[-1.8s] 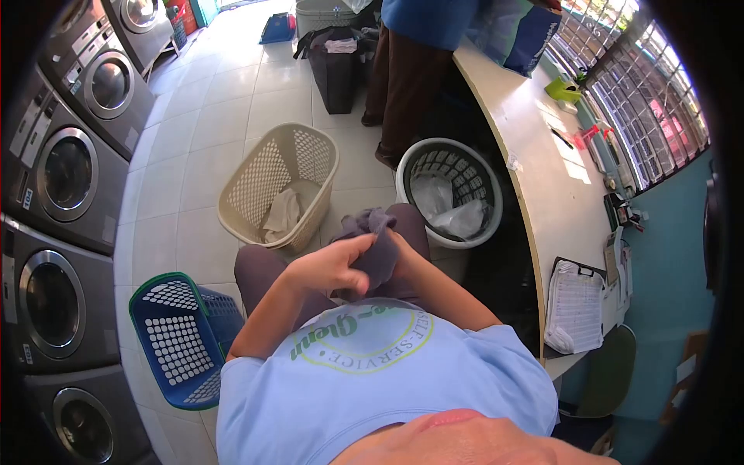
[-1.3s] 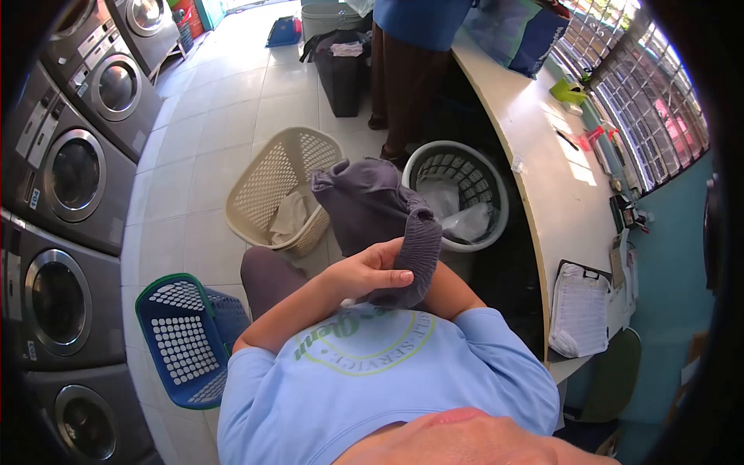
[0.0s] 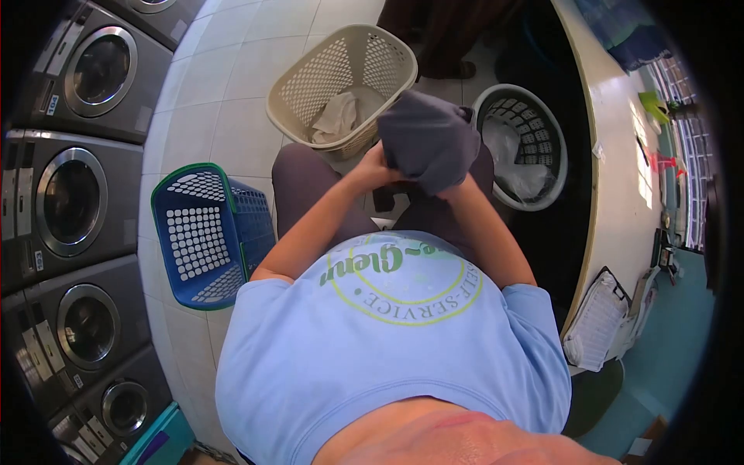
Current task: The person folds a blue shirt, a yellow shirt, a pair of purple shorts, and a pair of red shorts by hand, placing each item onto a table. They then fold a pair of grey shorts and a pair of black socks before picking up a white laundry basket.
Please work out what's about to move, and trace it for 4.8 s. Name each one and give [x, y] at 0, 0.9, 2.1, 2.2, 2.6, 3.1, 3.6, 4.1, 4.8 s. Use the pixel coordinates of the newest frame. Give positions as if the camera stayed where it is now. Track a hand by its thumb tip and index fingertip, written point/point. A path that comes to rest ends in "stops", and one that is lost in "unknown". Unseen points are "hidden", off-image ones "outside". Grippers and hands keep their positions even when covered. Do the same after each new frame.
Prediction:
grey shorts: [428, 139] [452, 164] [367, 87] [388, 95] [451, 118] [414, 74] [409, 110] [425, 101] [473, 55]
left hand: [404, 156]/[404, 137] [358, 120]/[390, 116] [289, 99]/[380, 47] [341, 129]/[414, 63] [398, 174]/[390, 143] [323, 55]/[316, 53] [347, 15]/[361, 4] [416, 70]/[435, 42] outside
right hand: [417, 138]/[407, 119] [468, 157]/[457, 147] [407, 171]/[424, 128] [390, 151]/[419, 102] outside [565, 29]/[557, 22] [496, 35]/[491, 37] [474, 93]/[477, 58] [544, 30]/[546, 12]

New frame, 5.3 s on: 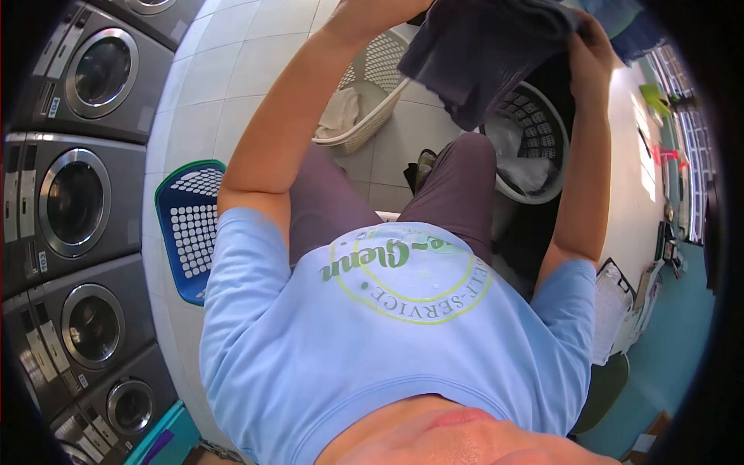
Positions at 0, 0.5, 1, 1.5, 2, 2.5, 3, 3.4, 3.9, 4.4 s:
white cloth: [338, 114] [338, 114] [343, 117] [348, 115] [407, 13] [590, 99] [581, 77] [581, 77] hidden hidden
black sock: [410, 177] [410, 177] [410, 177] [410, 177] [410, 177] [410, 177] [410, 177] [417, 166] [500, 113] [560, 162]
left hand: outside [362, 15]/[357, 8] [349, 139]/[341, 139] [337, 99]/[338, 103] [484, 12]/[494, 23] [447, 97]/[443, 103] [421, 162]/[421, 154] [432, 155]/[432, 148] [520, 102]/[524, 96] [603, 162]/[605, 157]
right hand: [564, 27]/[569, 11] [464, 130]/[476, 106] [463, 128]/[471, 126] [474, 133]/[483, 130] [445, 53]/[450, 49] [623, 73]/[620, 65] [598, 167]/[593, 133] [597, 169]/[592, 139] [597, 174]/[595, 143] [593, 158]/[596, 144]

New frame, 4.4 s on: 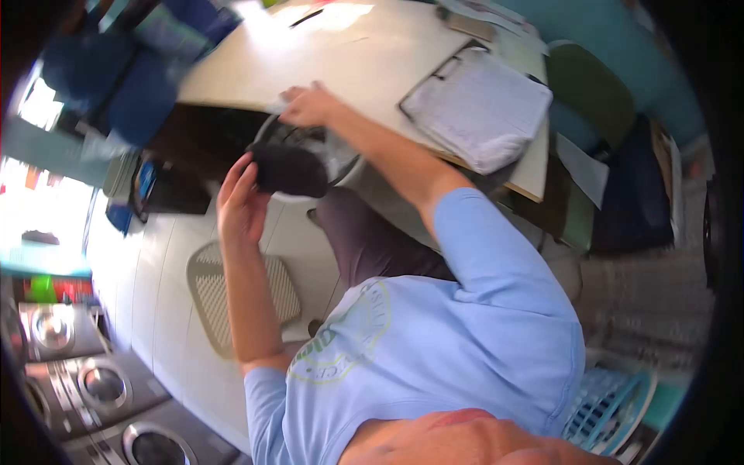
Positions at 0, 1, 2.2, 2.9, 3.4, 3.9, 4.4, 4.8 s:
black sock: [288, 170] [289, 196] [291, 216] [273, 208] [274, 207] [151, 236] [325, 301] [292, 257]
left hand: [248, 169]/[250, 155] [280, 264]/[280, 257] [318, 261]/[294, 235] [228, 240]/[225, 231] [207, 248]/[215, 242] [144, 291]/[139, 288] [315, 289]/[316, 288] [284, 256]/[283, 254]
right hand: [288, 123]/[279, 114] [270, 180]/[268, 168] [273, 201]/[270, 202] [288, 199]/[285, 194] [303, 157]/[303, 167] [321, 203]/[310, 225] [323, 165]/[292, 193] [300, 276]/[282, 254]

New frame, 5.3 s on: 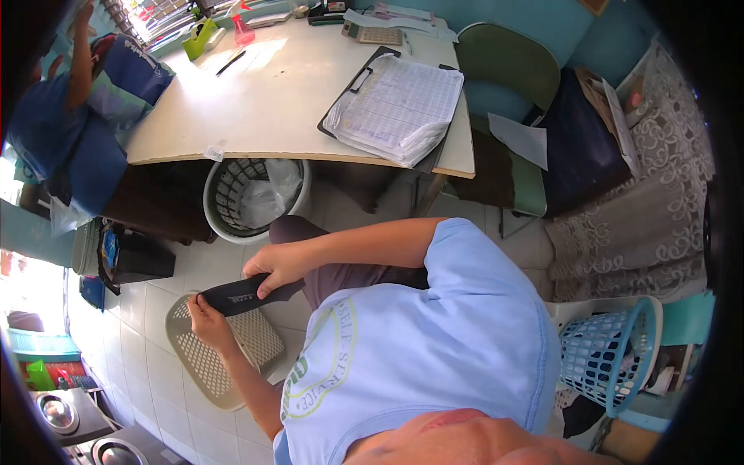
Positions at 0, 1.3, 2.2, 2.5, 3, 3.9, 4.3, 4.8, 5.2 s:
black sock: [242, 296] [291, 292] [321, 136] [318, 129] [303, 155] [263, 219] [205, 158] [226, 70] [226, 70]
left hand: [200, 296]/[200, 295] [251, 358]/[240, 360] [259, 373]/[254, 380] stops
right hand: [266, 298]/[258, 290] [274, 305]/[255, 313] [314, 149]/[290, 126] [305, 143]/[284, 122] [274, 164]/[259, 154] [232, 266]/[205, 265] [160, 198]/[142, 194] [252, 96]/[264, 79] [242, 123]/[248, 104]

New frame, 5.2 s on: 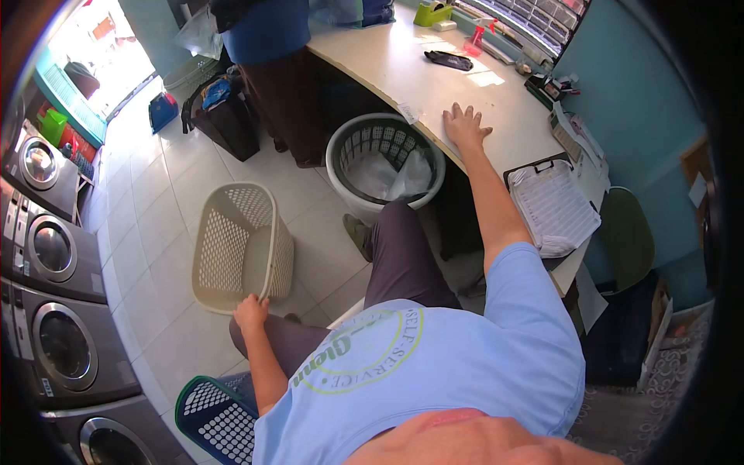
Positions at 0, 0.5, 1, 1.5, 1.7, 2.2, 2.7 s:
off-white rectangular laundry basket: [243, 248] [235, 250] [235, 255] [231, 249] [201, 256] [131, 416] [220, 460]
left hand: [267, 301]/[255, 300] [267, 293]/[262, 296] [215, 295]/[220, 305] [223, 295]/[225, 297] [212, 307]/[213, 308] outside outside
right hand: [447, 113]/[458, 105] [447, 114]/[456, 109] [448, 109]/[457, 103] [448, 102]/[454, 101] [436, 102]/[444, 99] [429, 113]/[438, 101] [426, 115]/[433, 104]

